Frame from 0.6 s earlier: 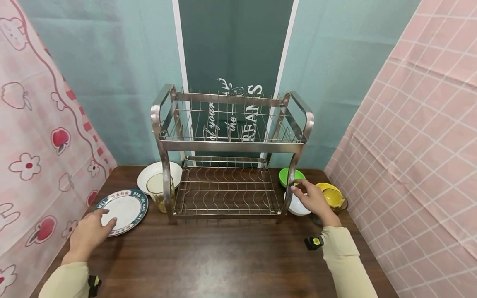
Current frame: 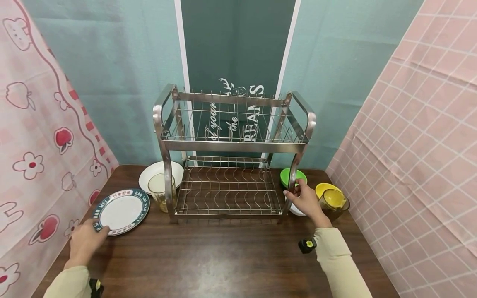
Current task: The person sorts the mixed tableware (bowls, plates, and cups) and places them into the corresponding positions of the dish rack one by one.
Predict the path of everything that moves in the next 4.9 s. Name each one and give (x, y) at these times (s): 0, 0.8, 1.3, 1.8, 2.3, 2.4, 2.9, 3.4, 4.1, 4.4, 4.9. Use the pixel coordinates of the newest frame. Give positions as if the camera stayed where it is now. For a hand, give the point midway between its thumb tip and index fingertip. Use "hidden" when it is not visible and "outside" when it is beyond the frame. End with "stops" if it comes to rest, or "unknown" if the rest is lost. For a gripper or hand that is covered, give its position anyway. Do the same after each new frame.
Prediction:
white plate with teal lettered rim: (121, 212) (121, 212) (121, 212) (121, 211) (121, 211) (121, 211) (120, 210) (114, 208) (112, 207) (109, 208) (106, 205)
left hand: (99, 226) (99, 231) (96, 228) (96, 233) (97, 229) (98, 228) (99, 226) (95, 222) (87, 219) (80, 215) (77, 207)

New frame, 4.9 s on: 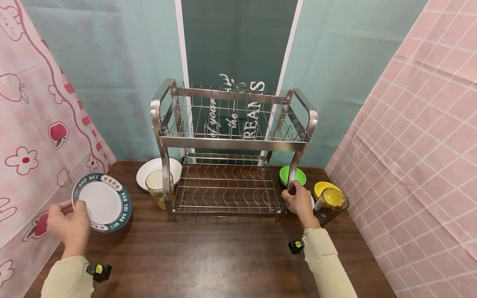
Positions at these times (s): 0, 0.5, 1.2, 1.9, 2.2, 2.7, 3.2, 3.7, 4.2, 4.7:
white plate with teal lettered rim: (102, 203) (103, 201) (108, 196) (106, 186) (106, 183) (106, 176) (107, 167) (113, 159) (111, 146) (111, 142)
left hand: (72, 204) (75, 198) (80, 188) (77, 182) (78, 178) (73, 175) (76, 166) (82, 162) (78, 152) (78, 151)

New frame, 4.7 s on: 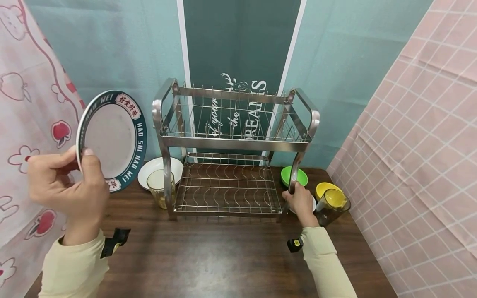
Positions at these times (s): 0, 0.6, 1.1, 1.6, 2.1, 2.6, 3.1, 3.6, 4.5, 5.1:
white plate with teal lettered rim: (112, 141) (113, 133) (117, 126) (129, 114) (138, 107) (142, 101) (147, 94) (151, 91) (157, 89) (164, 90)
left hand: (79, 150) (76, 149) (80, 143) (95, 132) (108, 125) (113, 119) (122, 114) (130, 113) (141, 112) (149, 107)

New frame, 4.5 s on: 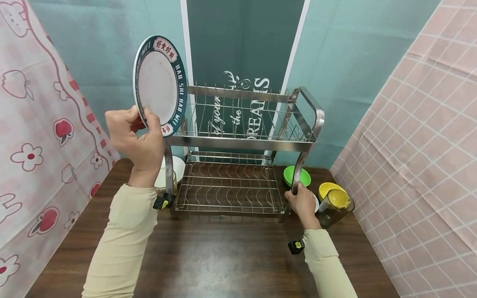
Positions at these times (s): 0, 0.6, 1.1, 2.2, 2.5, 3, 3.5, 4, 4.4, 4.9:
white plate with teal lettered rim: (160, 86) (166, 87) (169, 89) (169, 93) (177, 91) stops
left hand: (143, 109) (151, 104) (155, 105) (163, 105) (162, 105) (163, 104) (166, 106) (168, 107) (171, 106) (169, 110)

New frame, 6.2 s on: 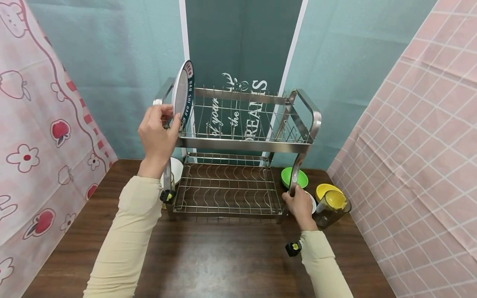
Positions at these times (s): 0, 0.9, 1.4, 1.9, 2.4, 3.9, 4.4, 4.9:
left hand: (176, 109) (172, 111) (178, 118) (176, 129) (176, 139) (158, 147) (151, 156) (147, 162)

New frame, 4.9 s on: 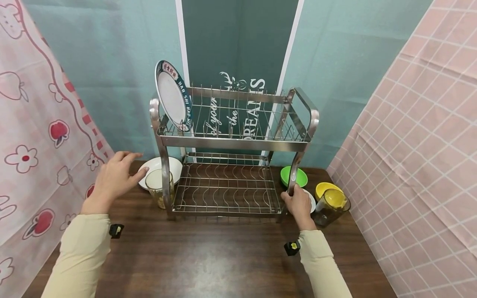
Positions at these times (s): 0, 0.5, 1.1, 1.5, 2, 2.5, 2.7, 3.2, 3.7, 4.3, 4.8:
left hand: (145, 162) (143, 171) (138, 177) (136, 180) (139, 186) (149, 191) (151, 195) (149, 195) (151, 199) (152, 198) (148, 197)

